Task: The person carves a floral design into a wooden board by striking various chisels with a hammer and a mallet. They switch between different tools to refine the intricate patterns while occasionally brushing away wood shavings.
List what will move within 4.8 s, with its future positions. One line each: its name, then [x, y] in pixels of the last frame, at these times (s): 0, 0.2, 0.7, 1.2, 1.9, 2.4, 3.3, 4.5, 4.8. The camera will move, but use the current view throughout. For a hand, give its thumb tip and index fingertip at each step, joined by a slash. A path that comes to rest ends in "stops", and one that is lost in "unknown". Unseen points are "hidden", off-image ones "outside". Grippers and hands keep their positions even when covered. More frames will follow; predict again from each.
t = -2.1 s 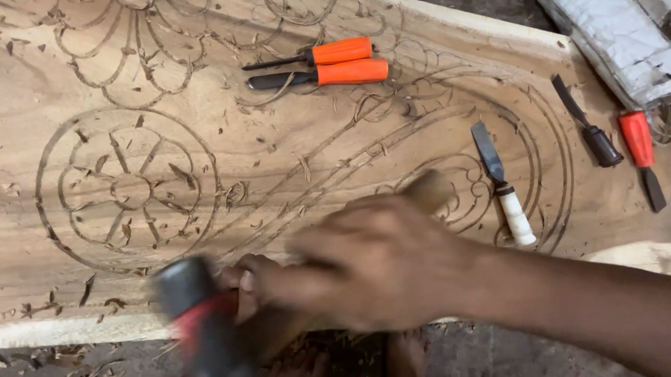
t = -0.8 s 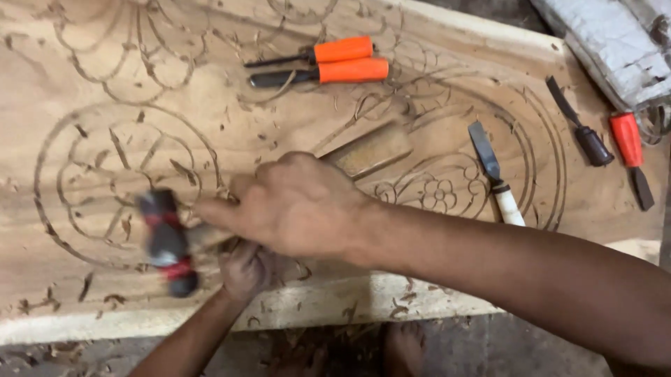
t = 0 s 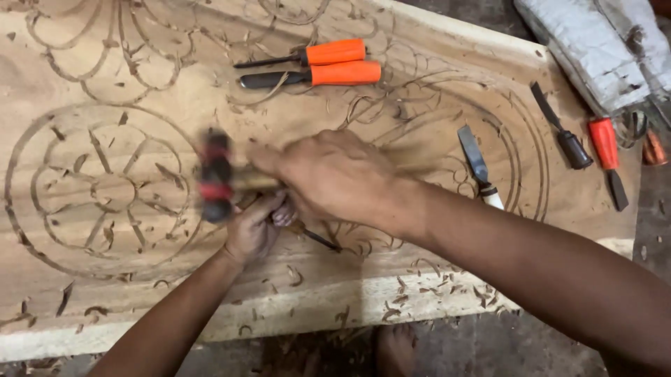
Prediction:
red and black ball-peen hammer with wooden handle: [246, 176] [249, 148] [309, 149] [353, 113] [452, 129] [476, 173] [518, 254] [504, 320] [439, 255]
narrow chisel with wooden handle: [285, 220] [295, 213] [316, 204] [340, 195] [379, 188] [402, 202] [428, 242] [374, 221] [213, 310]
left hand: [274, 188]/[281, 193] [291, 183]/[288, 182] [317, 173]/[310, 175] [359, 168]/[352, 165] [412, 174]/[403, 175] [449, 196]/[434, 191] [485, 260]/[471, 254] [391, 245]/[382, 223] [303, 335]/[307, 338]
right hand: [275, 172]/[255, 161] [296, 137]/[282, 135] [368, 153]/[335, 150] [408, 119]/[384, 117] [463, 141]/[463, 140] [487, 186]/[484, 183] [505, 263]/[512, 238] [503, 337]/[510, 319] [425, 260]/[440, 255]

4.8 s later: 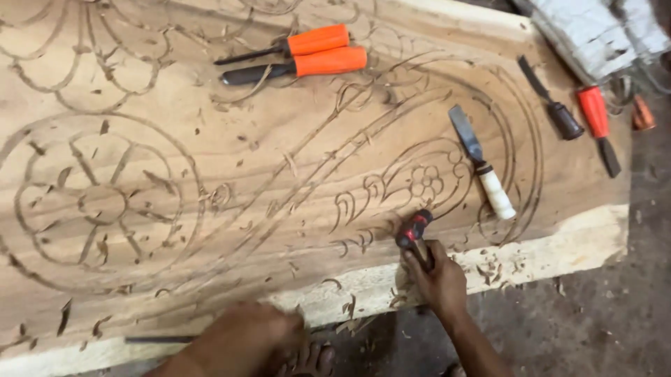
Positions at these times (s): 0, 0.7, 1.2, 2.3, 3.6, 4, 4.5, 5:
red and black ball-peen hammer with wooden handle: [421, 249] [401, 244] [401, 244] [405, 237] [112, 267] [173, 233] [161, 167] [235, 154]
narrow chisel with wooden handle: [199, 339] [253, 238] [240, 266] [245, 286] hidden hidden [240, 219] [260, 211]
left hand: [294, 350]/[299, 352] [245, 221]/[250, 229] [188, 271]/[200, 287] [207, 304]/[213, 319] [203, 258]/[215, 234] [210, 229]/[213, 224] [227, 189]/[223, 203] [258, 175]/[261, 177]
right hand: [408, 255]/[422, 249] [387, 249]/[403, 244] [388, 249]/[406, 252] [389, 245]/[395, 237] [140, 227]/[133, 230] [202, 205]/[189, 204] [219, 152]/[212, 163] [295, 145]/[268, 157]

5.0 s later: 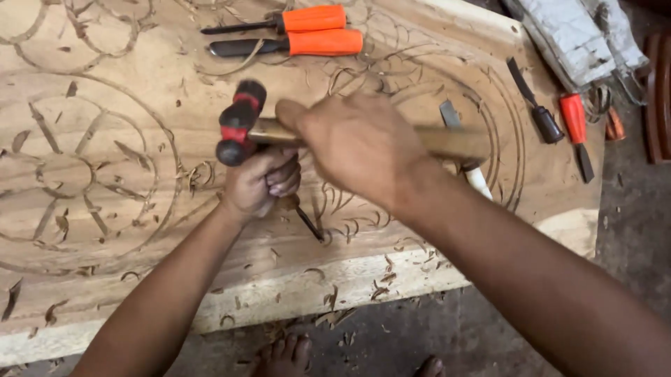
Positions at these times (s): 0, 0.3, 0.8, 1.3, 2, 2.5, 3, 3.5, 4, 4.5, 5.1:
red and black ball-peen hammer with wooden handle: [273, 132] [307, 118] [375, 74] [401, 121] [410, 234] [410, 227] [411, 221] [502, 301] [478, 335] [459, 316] [479, 331]
narrow chisel with wooden handle: [287, 197] [306, 188] [330, 169] [354, 179] [419, 208] [463, 228] [462, 265] [463, 264] [455, 281] [451, 284] [450, 272]
left hand: [287, 158]/[291, 160] [319, 142]/[301, 148] [359, 139]/[345, 135] [396, 154]/[391, 158] [315, 272]/[300, 286] [483, 249]/[459, 242] [476, 299]/[463, 286] [468, 289]/[465, 280] [449, 298]/[444, 295] [442, 303]/[437, 299] [436, 284]/[438, 286]
right hand: [337, 127]/[306, 138] [348, 115]/[327, 102] [403, 101]/[387, 97] [422, 142]/[422, 130] [403, 244]/[416, 235] [395, 256]/[401, 245] [440, 259]/[422, 263] [463, 290]/[484, 285] [457, 306]/[448, 318] [471, 309]/[464, 318] [445, 307]/[443, 313]

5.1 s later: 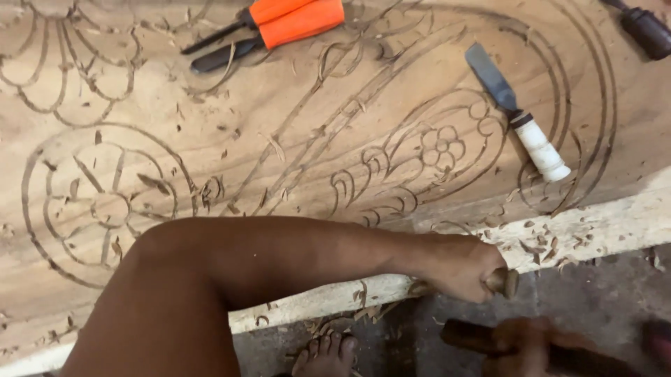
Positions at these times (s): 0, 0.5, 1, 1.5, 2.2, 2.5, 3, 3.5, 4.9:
red and black ball-peen hammer with wooden handle: [561, 358] [523, 297] [584, 334] [493, 272] [479, 268] [533, 274] [511, 249] [533, 236] [431, 215]
narrow chisel with wooden handle: [500, 282] [493, 263] [489, 250] [466, 237] [451, 234] [454, 232] [440, 214] [438, 204] [333, 169]
left hand: [477, 297]/[484, 298] [467, 285]/[492, 275] [466, 271]/[485, 265] [445, 260]/[464, 250] [434, 255]/[460, 250] [432, 253]/[455, 244] [426, 237]/[450, 228] [433, 228]/[447, 218] [339, 182]/[341, 182]
right hand: [511, 320]/[507, 327] [491, 308]/[509, 313] [551, 302]/[576, 313] [470, 294]/[478, 288] [474, 287]/[477, 278] [499, 271]/[516, 283] [466, 259]/[480, 241] [496, 227]/[520, 233] [418, 231]/[427, 221]

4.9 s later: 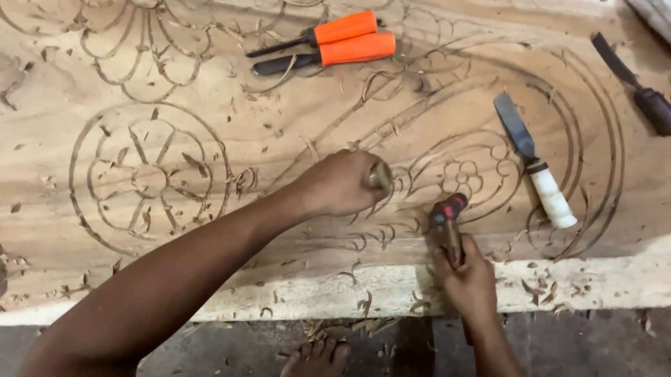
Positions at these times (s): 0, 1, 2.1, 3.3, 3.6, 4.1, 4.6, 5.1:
red and black ball-peen hammer with wooden handle: [453, 239] [451, 233] [525, 161] [521, 5] [498, 62] [556, 89] [513, 149] [636, 156]
narrow chisel with wooden handle: [377, 176] [282, 161] [305, 127] [362, 125] [372, 135] [402, 136] [448, 125] [465, 133]
left hand: [382, 188]/[382, 189] [302, 125]/[295, 136] [322, 72]/[315, 67] [398, 86]/[399, 72] [414, 101]/[419, 78] [445, 114]/[451, 97] [451, 148]/[446, 141] [467, 161]/[478, 146]
right hand: [438, 251]/[448, 244] [435, 246]/[446, 242] [477, 165]/[486, 148] [485, 43]/[499, 41] [490, 87]/[502, 91] [507, 124]/[514, 111] [517, 169]/[520, 159] [577, 153]/[588, 156]

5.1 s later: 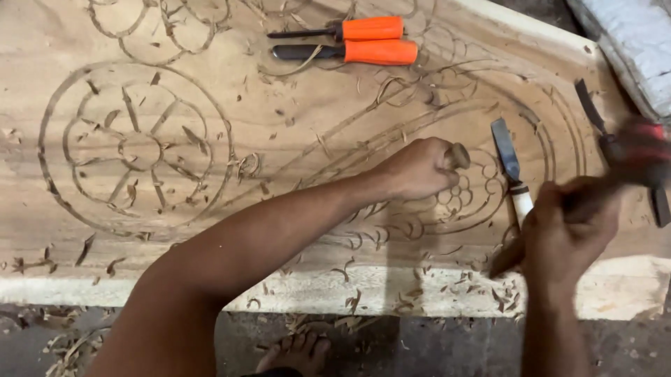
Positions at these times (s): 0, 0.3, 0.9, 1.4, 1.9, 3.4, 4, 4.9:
red and black ball-peen hammer with wooden handle: [592, 191] [539, 205] [482, 227] [540, 228] [507, 240] [434, 241] [436, 241] [438, 265]
narrow chisel with wooden handle: [453, 157] [451, 176] [456, 196] [459, 197] [455, 208] [295, 205] [253, 226] [249, 255]
left hand: [454, 181]/[461, 169] [457, 196]/[461, 187] [457, 217]/[469, 208] [458, 218]/[464, 211] [451, 225]/[457, 221] [336, 216]/[338, 207] [210, 211]/[212, 225] [209, 262]/[209, 256]
right hand: [551, 184]/[557, 187] [510, 217]/[512, 212] [457, 243]/[459, 240] [504, 237]/[509, 243] [478, 249]/[497, 237] [421, 257]/[429, 249] [422, 257]/[428, 252] [405, 270]/[414, 256]

